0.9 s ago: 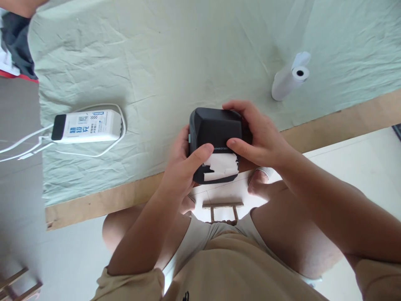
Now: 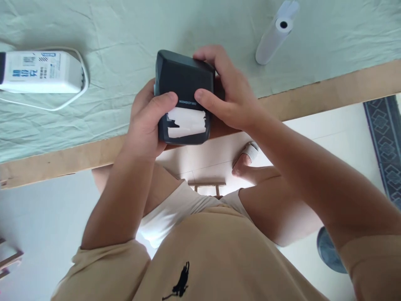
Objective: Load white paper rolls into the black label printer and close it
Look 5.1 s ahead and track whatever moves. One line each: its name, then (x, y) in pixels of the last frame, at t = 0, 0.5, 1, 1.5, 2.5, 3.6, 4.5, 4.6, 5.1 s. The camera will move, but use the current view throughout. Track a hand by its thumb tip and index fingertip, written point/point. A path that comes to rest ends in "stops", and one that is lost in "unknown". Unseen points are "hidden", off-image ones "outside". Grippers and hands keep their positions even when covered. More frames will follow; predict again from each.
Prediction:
black label printer: (185, 98) (184, 98) (184, 97) (185, 96) (182, 100) (180, 93) (181, 89) stops
white paper roll with wide black core: hidden hidden hidden hidden hidden (174, 80) (269, 63) (258, 61) (230, 62)
left hand: (176, 84)/(183, 87) (181, 90)/(183, 90) (179, 84)/(180, 85) (174, 82)/(175, 85) (147, 83)/(163, 87) (159, 67)/(174, 82) (148, 65)/(175, 74) (148, 65)/(176, 73) (151, 71)/(177, 73)
right hand: (190, 92)/(188, 67) (194, 91)/(193, 70) (179, 80)/(195, 72) (191, 87)/(196, 74) (187, 92)/(189, 69) (199, 69)/(195, 67) (243, 76)/(255, 77) (234, 77)/(247, 74) (267, 53)/(281, 23)

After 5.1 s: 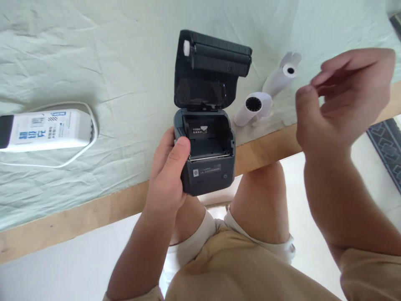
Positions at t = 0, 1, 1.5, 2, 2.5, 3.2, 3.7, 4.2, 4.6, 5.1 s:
black label printer: (206, 144) (205, 144) (205, 145) (203, 147) (201, 146) (201, 151) stops
white paper roll with narrow core: (279, 79) (283, 82) (280, 84) (224, 137) (204, 148) (206, 150) hidden hidden hidden hidden
left hand: (175, 131)/(198, 127) (182, 128)/(197, 130) (184, 130)/(197, 131) (183, 132)/(194, 133) (186, 137)/(192, 137) (207, 160)/(191, 132) (200, 145)/(193, 130) (194, 138)/(192, 128) (193, 137)/(192, 128) (156, 128)/(185, 134)
right hand: (283, 97)/(296, 74) (274, 100)/(289, 57) (269, 100)/(271, 68) (221, 148)/(213, 123) (222, 154)/(220, 168) (237, 137)/(251, 85) (210, 143)/(249, 148) (211, 142)/(246, 150) (212, 142)/(247, 150) (214, 141)/(247, 151)

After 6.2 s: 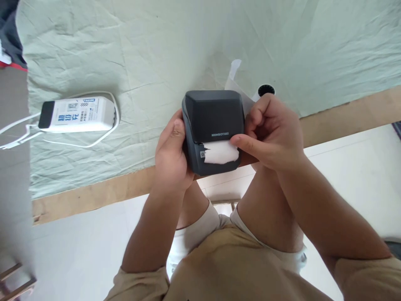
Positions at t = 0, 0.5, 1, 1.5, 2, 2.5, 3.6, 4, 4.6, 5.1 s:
white paper roll with wide black core: (265, 93) (265, 93) (265, 93) (265, 93) (260, 100) (258, 96) (262, 97) (256, 103) (257, 103) (258, 97)
white paper roll with narrow core: hidden (214, 128) (357, 54) (297, 74) (303, 70) stops
left hand: (180, 109)/(198, 127) (176, 111)/(197, 113) (173, 111)/(197, 122) (169, 111)/(201, 118) (170, 109)/(201, 120) (173, 111)/(202, 120) (183, 114)/(202, 116) stops
right hand: (225, 141)/(253, 132) (222, 120)/(221, 116) (337, 45)/(307, 54) (282, 93)/(295, 61) (251, 111)/(252, 92) (252, 111)/(253, 73) (249, 107)/(256, 90) (251, 111)/(244, 96) (245, 115)/(249, 90) (250, 111)/(248, 86)

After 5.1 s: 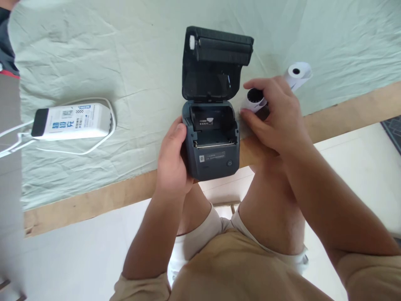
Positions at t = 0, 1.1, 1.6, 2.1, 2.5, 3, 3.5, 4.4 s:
black label printer: (211, 134) (212, 137) (209, 136) (212, 135) (213, 138) (214, 139) (215, 141) (217, 141)
white paper roll with wide black core: (253, 100) (215, 125) (214, 138) (215, 137) hidden hidden hidden hidden
left hand: (181, 118)/(200, 119) (197, 117)/(205, 120) (201, 124)/(202, 126) (214, 142)/(204, 123) (216, 145)/(204, 124) (211, 126)/(208, 121) (213, 129)/(208, 119) (210, 126)/(211, 122)
right hand: (246, 114)/(242, 90) (227, 122)/(221, 127) (225, 153)/(227, 162) (241, 136)/(244, 116) (251, 120)/(236, 81) (221, 143)/(220, 98) (227, 132)/(220, 103) (228, 132)/(219, 105)

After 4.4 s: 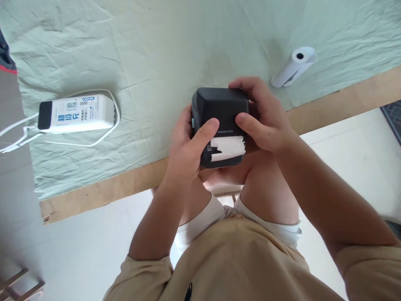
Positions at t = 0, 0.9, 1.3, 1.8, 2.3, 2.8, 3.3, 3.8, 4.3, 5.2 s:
white paper roll with wide black core: hidden hidden (220, 117) (220, 120) (306, 99) (253, 85) stops
white paper roll with narrow core: (291, 68) (291, 68) (291, 68) (291, 68) (291, 68) (297, 65) (302, 56) (224, 114) (222, 125) hidden
left hand: (215, 112)/(215, 109) (187, 99)/(206, 113) (184, 99)/(206, 113) (206, 106)/(212, 112) (204, 104)/(211, 110) (204, 105)/(213, 110) (202, 104)/(211, 109) (202, 105)/(214, 114) (224, 128)/(196, 94) (215, 110)/(210, 109)
right hand: (232, 116)/(222, 91) (229, 130)/(226, 92) (255, 76)/(268, 78) (225, 123)/(215, 108) (268, 107)/(282, 104) (275, 85)/(292, 48) (294, 63)/(312, 34) (234, 113)/(225, 118) (230, 154)/(230, 144) (229, 118)/(259, 126)

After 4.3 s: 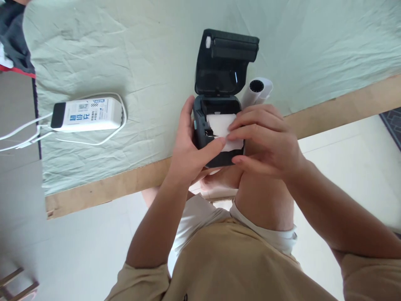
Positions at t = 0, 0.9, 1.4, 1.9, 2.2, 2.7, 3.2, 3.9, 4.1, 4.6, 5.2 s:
white paper roll with wide black core: (253, 92) (253, 92) (253, 92) (253, 92) (253, 92) (253, 92) (253, 92) (259, 99) (259, 103) (256, 102) (253, 101)
white paper roll with narrow core: (222, 128) hidden hidden (222, 122) (220, 123) (337, 57) (287, 76) (290, 74) (291, 73) (294, 71) (294, 71)
left hand: (225, 131)/(200, 99) (217, 113)/(213, 113) (186, 103)/(206, 114) (190, 107)/(203, 123) (178, 99)/(211, 114) (189, 104)/(211, 116) (189, 103)/(213, 113) (190, 104)/(211, 116) stops
right hand: (230, 154)/(230, 146) (230, 122)/(258, 130) (239, 129)/(255, 133) (269, 84)/(292, 104) (231, 113)/(227, 110) (306, 78)/(313, 55) (278, 92)/(288, 62) (245, 109)/(256, 84) (248, 114)/(262, 94) (244, 119)/(254, 90) (255, 116)/(248, 89)

